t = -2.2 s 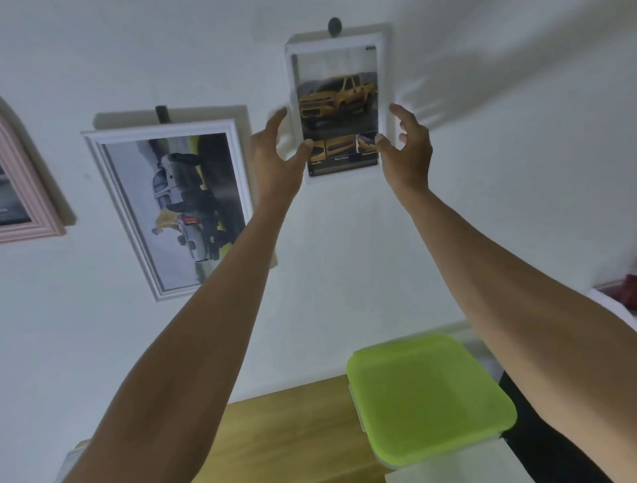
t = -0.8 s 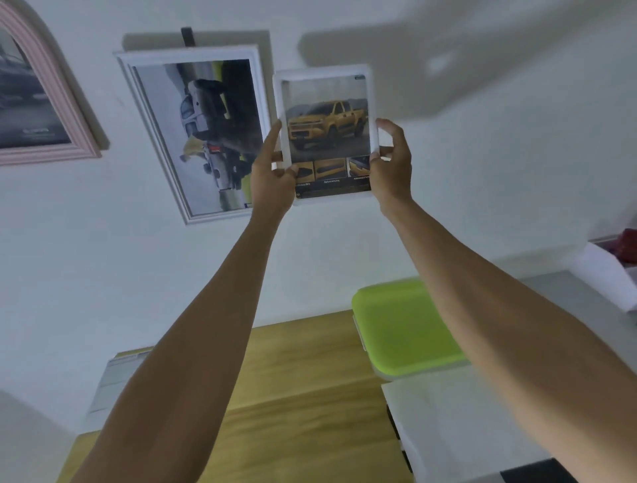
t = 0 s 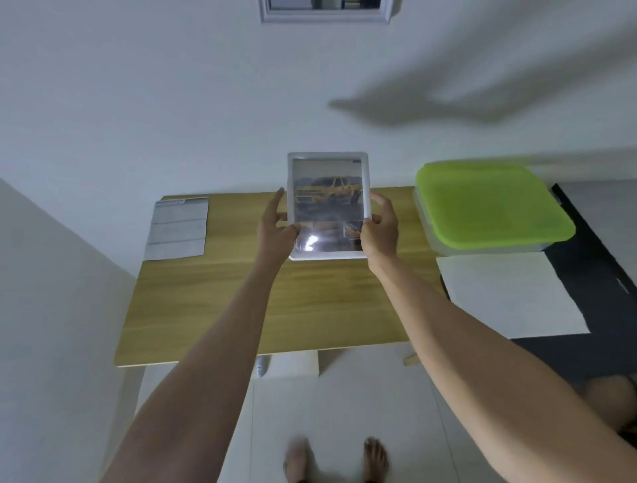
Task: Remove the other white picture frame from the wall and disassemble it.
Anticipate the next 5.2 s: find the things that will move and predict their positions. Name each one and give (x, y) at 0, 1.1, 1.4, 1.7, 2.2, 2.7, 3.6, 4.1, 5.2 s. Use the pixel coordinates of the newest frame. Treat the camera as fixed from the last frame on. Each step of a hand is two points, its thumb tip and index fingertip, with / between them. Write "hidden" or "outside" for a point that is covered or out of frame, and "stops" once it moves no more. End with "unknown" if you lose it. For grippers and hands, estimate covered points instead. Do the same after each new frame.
small white picture frame: (328, 206) (318, 207) (333, 207) (316, 220) (312, 267) (317, 276) (317, 276) (315, 274) (300, 276)
yellow truck picture with safety page on reverse: (328, 206) hidden hidden hidden hidden hidden hidden hidden (295, 277)
brown frame backing board: hidden hidden (325, 205) (317, 220) (312, 267) (316, 274) (316, 275) (315, 270) (348, 265)
left hand: (296, 230)/(282, 191) (311, 249)/(302, 205) (329, 234)/(295, 201) (302, 224)/(283, 201) (301, 275)/(282, 247) (304, 281)/(287, 260) (316, 327)/(280, 262) (318, 321)/(278, 261) (305, 327)/(267, 265)
right hand: (374, 231)/(365, 198) (304, 186)/(314, 146) (344, 187)/(349, 145) (351, 201)/(354, 164) (336, 250)/(340, 223) (343, 261)/(344, 237) (329, 257)/(337, 239) (334, 251)/(339, 237) (366, 259)/(377, 234)

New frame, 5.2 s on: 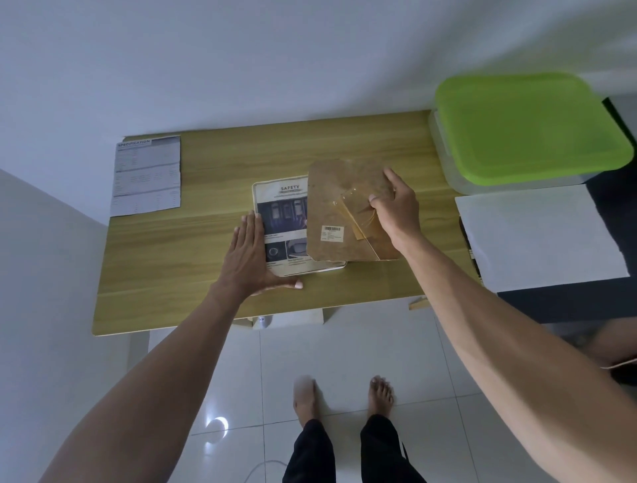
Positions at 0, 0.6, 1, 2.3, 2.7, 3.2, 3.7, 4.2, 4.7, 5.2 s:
yellow truck picture with safety page on reverse: (289, 226) (289, 226) (289, 226) (294, 222) (290, 222) (288, 220) (290, 212) (353, 215) (491, 244) (500, 240)
brown frame backing board: (351, 210) (399, 206) (396, 218) stops
left hand: (303, 284)/(256, 214) (384, 223)/(359, 189) (380, 231)/(362, 198) (298, 244)/(280, 230) (295, 237)/(284, 224) (289, 247)/(279, 226) (276, 233)/(258, 210) (332, 232)/(315, 200) (471, 259)/(462, 228) (492, 251)/(489, 232)
right hand: (374, 202)/(387, 170) (422, 203)/(436, 172) (411, 220)/(425, 197) (303, 240)/(308, 228) (307, 229)/(315, 211) (312, 227)/(309, 202) (330, 220)/(321, 188) (400, 234)/(394, 195) (556, 262)/(545, 227) (559, 248)/(551, 217)

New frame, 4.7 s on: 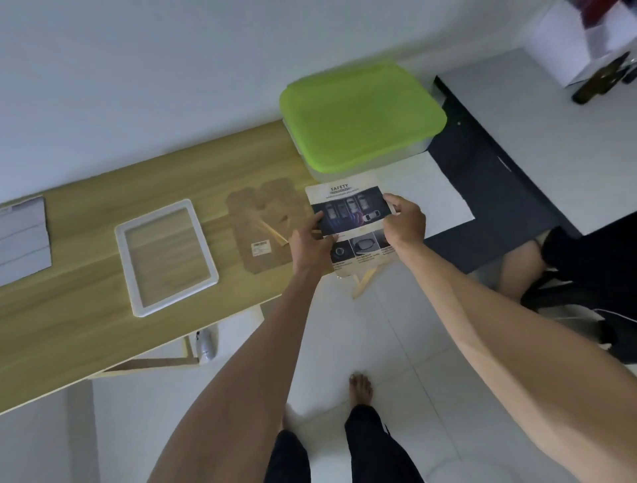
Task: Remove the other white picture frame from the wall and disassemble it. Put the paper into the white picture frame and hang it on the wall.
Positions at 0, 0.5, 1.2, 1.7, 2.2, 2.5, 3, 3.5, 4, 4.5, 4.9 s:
yellow truck picture with safety page on reverse: (354, 222) (369, 216) (375, 215) stops
specification sheet with mountain car picture: (22, 240) (22, 240) (22, 240) (22, 240) (22, 240) (26, 240) (26, 236) (92, 223) (169, 243) (173, 258) (171, 257)
left hand: (331, 240)/(319, 215) (355, 228)/(351, 212) (308, 208)/(292, 197) (90, 232)/(65, 231) outside outside outside (53, 255)/(38, 233) (144, 269)/(123, 248) (153, 285)/(131, 263) (153, 280)/(133, 260)
right hand: (397, 223)/(386, 196) (409, 210)/(400, 185) (367, 194)/(362, 178) (171, 209)/(165, 188) (48, 253)/(53, 229) (26, 248)/(23, 231) (36, 238)/(28, 220) (112, 221)/(102, 200) (199, 242)/(188, 218) (206, 256)/(198, 237) (206, 253)/(201, 230)

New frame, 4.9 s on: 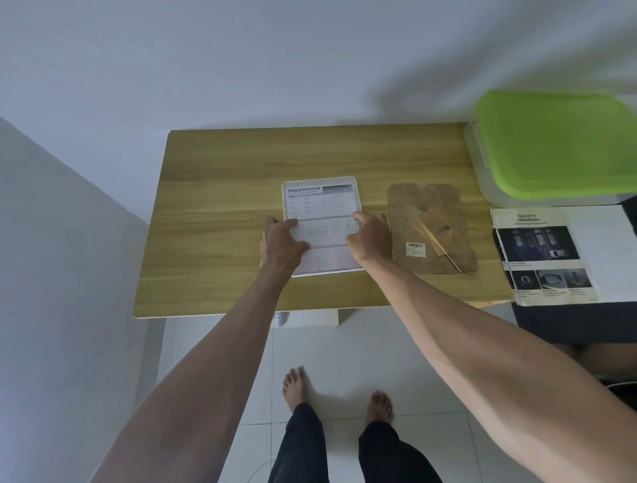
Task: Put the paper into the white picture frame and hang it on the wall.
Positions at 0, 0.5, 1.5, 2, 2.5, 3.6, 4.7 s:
brown frame backing board: (431, 228) (431, 228) (438, 227) (391, 211) (327, 223) stops
left hand: (308, 245)/(293, 220) (378, 223)/(367, 209) (420, 242)/(416, 216) (376, 230)/(355, 198) (313, 239)/(293, 213) (318, 241)/(294, 217) (319, 243)/(291, 213)
right hand: (360, 236)/(359, 212) (424, 221)/(427, 206) (458, 238)/(472, 210) (411, 223)/(423, 192) (344, 231)/(355, 208) (337, 237)/(352, 207) (348, 253)/(364, 203)

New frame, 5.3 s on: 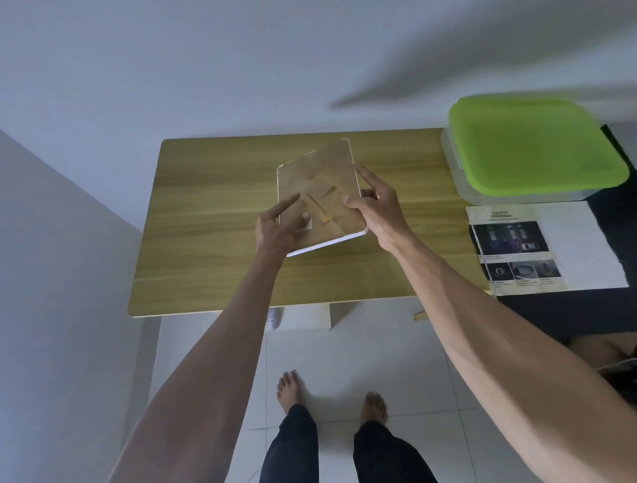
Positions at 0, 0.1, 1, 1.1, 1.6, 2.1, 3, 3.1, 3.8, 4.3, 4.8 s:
small white picture frame: (320, 198) (325, 188) (349, 59) (354, 82) outside outside hidden hidden hidden hidden outside
specification sheet with mountain car picture: hidden hidden hidden (348, 67) (384, 2) outside hidden hidden hidden hidden outside
left hand: (311, 219)/(301, 198) (314, 210)/(308, 190) (361, 77)/(341, 19) (338, 74)/(317, 14) (315, 2)/outside outside unknown
right hand: (344, 202)/(349, 167) (350, 191)/(352, 154) (352, 122)/(386, 36) (343, 100)/(375, 28) outside outside unknown

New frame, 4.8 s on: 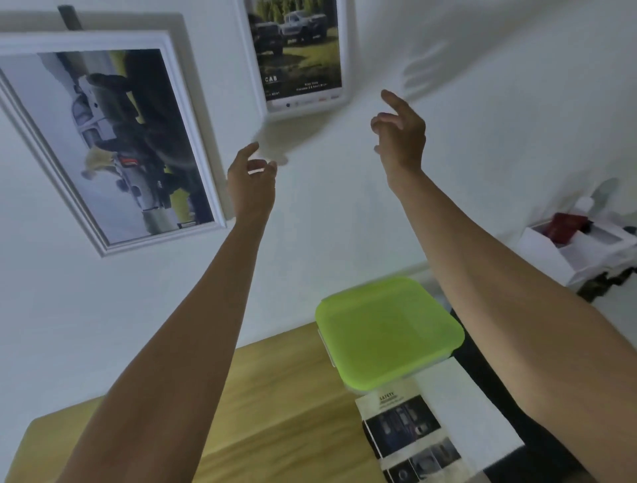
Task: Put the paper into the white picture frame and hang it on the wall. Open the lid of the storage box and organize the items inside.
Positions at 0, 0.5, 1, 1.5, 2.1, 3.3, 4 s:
green storage box lid: (388, 332) (388, 332) (387, 331) (382, 332) (365, 326) (214, 436) (210, 439)
left hand: (270, 164)/(256, 145) (326, 295)/(321, 288) (353, 326)/(325, 320) (360, 337)/(331, 328) (341, 339)/(305, 327) (175, 466)/(141, 446) (259, 410)/(242, 399)
right hand: (377, 129)/(379, 97) (425, 252)/(418, 236) (434, 299)/(432, 290) (431, 321)/(435, 305) (412, 314)/(416, 291) (255, 433)/(275, 401) (327, 370)/(329, 358)

